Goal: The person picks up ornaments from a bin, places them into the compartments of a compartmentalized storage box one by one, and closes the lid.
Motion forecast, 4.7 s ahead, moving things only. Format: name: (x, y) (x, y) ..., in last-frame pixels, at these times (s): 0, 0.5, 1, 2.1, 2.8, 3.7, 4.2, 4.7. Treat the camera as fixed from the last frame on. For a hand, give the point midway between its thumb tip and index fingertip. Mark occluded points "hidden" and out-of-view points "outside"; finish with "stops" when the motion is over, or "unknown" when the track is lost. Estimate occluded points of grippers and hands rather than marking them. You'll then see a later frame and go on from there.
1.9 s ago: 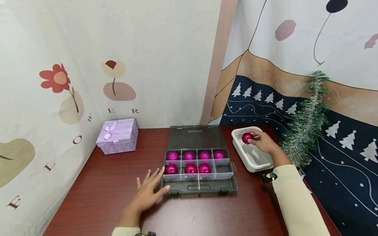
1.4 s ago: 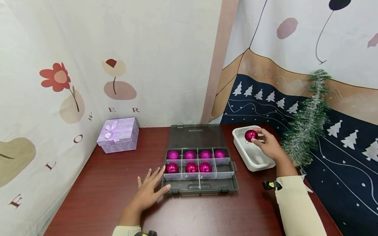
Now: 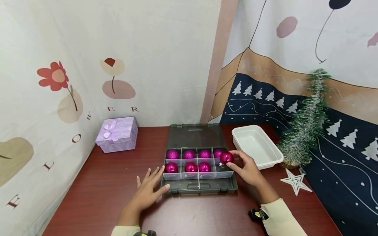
shiny magenta ball ornament: (226, 158) (226, 160) (225, 161) (222, 166) stops
right hand: (224, 159) (223, 162) (223, 163) (221, 164) (222, 152) stops

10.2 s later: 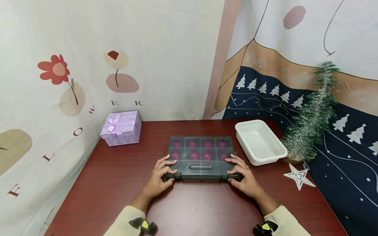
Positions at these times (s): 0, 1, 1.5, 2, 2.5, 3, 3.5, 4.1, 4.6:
left hand: (170, 177) (171, 178) (171, 179) (171, 179) (171, 179) (170, 177) (171, 176) (172, 175) (174, 169)
right hand: (223, 179) (223, 179) (222, 179) (222, 177) (220, 178) (221, 176) (221, 175) (221, 174) (220, 169)

